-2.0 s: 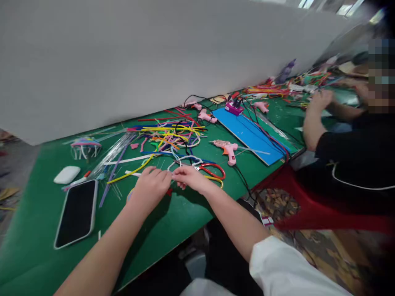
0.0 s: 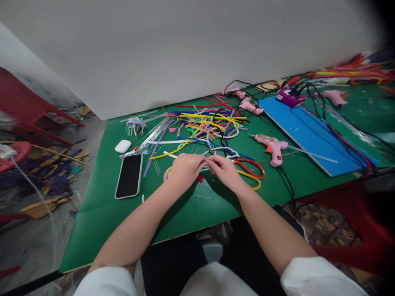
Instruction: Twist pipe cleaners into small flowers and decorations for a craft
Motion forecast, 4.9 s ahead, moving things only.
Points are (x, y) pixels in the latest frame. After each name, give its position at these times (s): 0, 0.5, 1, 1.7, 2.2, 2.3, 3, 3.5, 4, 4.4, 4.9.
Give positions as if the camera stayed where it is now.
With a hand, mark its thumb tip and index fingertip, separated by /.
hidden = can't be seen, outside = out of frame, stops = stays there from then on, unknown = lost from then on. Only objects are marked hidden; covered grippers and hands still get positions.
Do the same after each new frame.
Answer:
pink and light blue twisted pipe cleaners: (206, 163) (204, 168) (206, 166) (210, 161) (209, 165) (209, 165) (210, 168) (211, 164) (210, 165) (207, 154) (210, 158)
right hand: (206, 161)/(203, 164) (209, 159)/(208, 163) (210, 160)/(210, 162) (211, 157)/(211, 161) (211, 158)/(211, 162) (211, 159)/(211, 163) (210, 159)/(210, 160) (217, 152)/(214, 156) (210, 158)/(210, 160) (210, 158)/(211, 159) (211, 159)/(212, 162)

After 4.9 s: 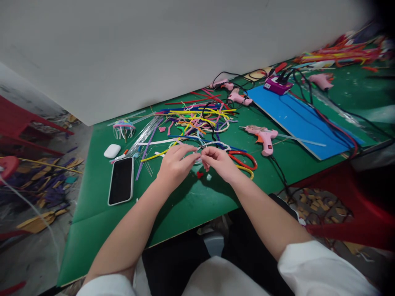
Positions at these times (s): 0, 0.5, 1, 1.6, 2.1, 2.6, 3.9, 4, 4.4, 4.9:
pink and light blue twisted pipe cleaners: (200, 155) (200, 160) (203, 169) (202, 163) (197, 163) (197, 163) (201, 154) (200, 152) (199, 152) (198, 155)
left hand: (195, 159)/(200, 156) (197, 160)/(202, 149) (197, 162)/(204, 146) (193, 152)/(196, 145) (197, 154)/(199, 152) (199, 155)/(198, 157) (201, 159)/(201, 151) (200, 160)/(201, 155) (197, 158)/(199, 155) (196, 157)/(196, 152)

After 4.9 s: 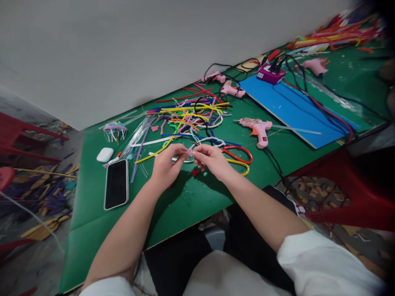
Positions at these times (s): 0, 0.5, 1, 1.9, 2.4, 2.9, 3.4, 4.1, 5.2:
pink and light blue twisted pipe cleaners: (190, 153) (190, 152) (191, 152) (191, 153) (191, 152) (191, 154) (199, 146) (198, 149) (194, 157)
left hand: (188, 155)/(188, 150) (188, 156)/(190, 154) (187, 152)/(189, 153) (189, 152)/(189, 155) (190, 154)/(191, 153) (189, 154)/(191, 153) (197, 145)/(196, 136) (198, 147)/(197, 147) (192, 155)/(191, 152)
right hand: (192, 153)/(192, 156) (191, 152)/(194, 156) (192, 152)/(193, 155) (195, 148)/(192, 155) (193, 152)/(193, 155) (192, 153)/(192, 155) (201, 144)/(199, 145) (198, 145)/(198, 148) (193, 156)/(193, 156)

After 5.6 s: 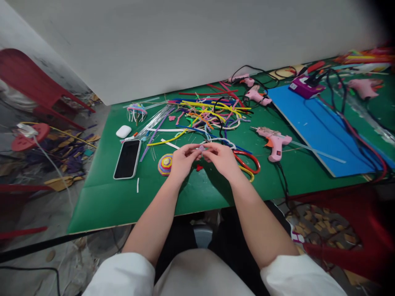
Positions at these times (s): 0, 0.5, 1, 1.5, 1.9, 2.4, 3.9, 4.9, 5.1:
left hand: (202, 151)/(200, 146) (203, 150)/(202, 151) (202, 150)/(199, 151) (202, 151)/(201, 149) (202, 153)/(202, 156) (202, 152)/(199, 142) (205, 153)/(200, 151) (200, 151)/(192, 139) (203, 153)/(194, 135)
right hand: (203, 152)/(200, 147) (203, 150)/(202, 153) (202, 151)/(199, 152) (202, 150)/(202, 154) (204, 155)/(204, 158) (202, 150)/(202, 153) (204, 146)/(204, 148) (202, 147)/(198, 145) (203, 147)/(198, 149)

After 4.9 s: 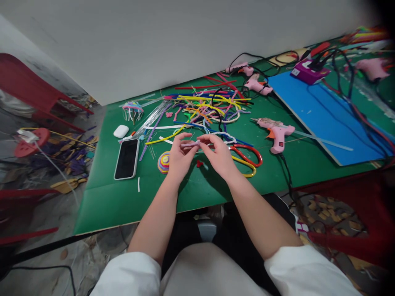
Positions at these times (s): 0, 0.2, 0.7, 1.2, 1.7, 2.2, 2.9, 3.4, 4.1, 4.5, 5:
left hand: (199, 147)/(190, 135) (202, 149)/(192, 131) (202, 149)/(191, 130) (199, 146)/(188, 137) (196, 144)/(193, 141) (196, 144)/(193, 141) (195, 145)/(192, 143) (197, 145)/(195, 142) (201, 147)/(193, 132) (202, 150)/(198, 135) (201, 148)/(201, 141)

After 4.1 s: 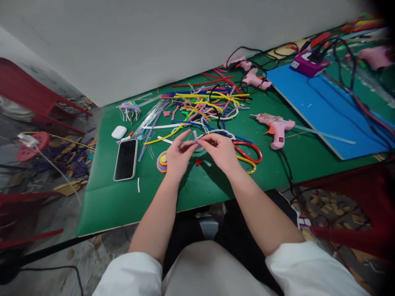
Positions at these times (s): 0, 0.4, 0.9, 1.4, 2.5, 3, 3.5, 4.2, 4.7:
pink and light blue twisted pipe cleaners: (196, 141) (198, 144) (199, 142) (199, 140) (176, 170) (170, 167) (176, 158) (195, 140) (195, 140)
left hand: (199, 146)/(190, 131) (201, 148)/(196, 133) (199, 146)/(199, 140) (199, 145)/(199, 140) (175, 172)/(168, 164) (148, 180)/(145, 174) (173, 163)/(171, 151) (194, 143)/(191, 135) (195, 142)/(194, 140)
right hand: (199, 141)/(198, 143) (199, 142)/(201, 143) (202, 139)/(203, 139) (198, 145)/(200, 142) (182, 166)/(182, 166) (175, 162)/(176, 164) (181, 157)/(180, 155) (198, 139)/(198, 143) (198, 139)/(197, 141)

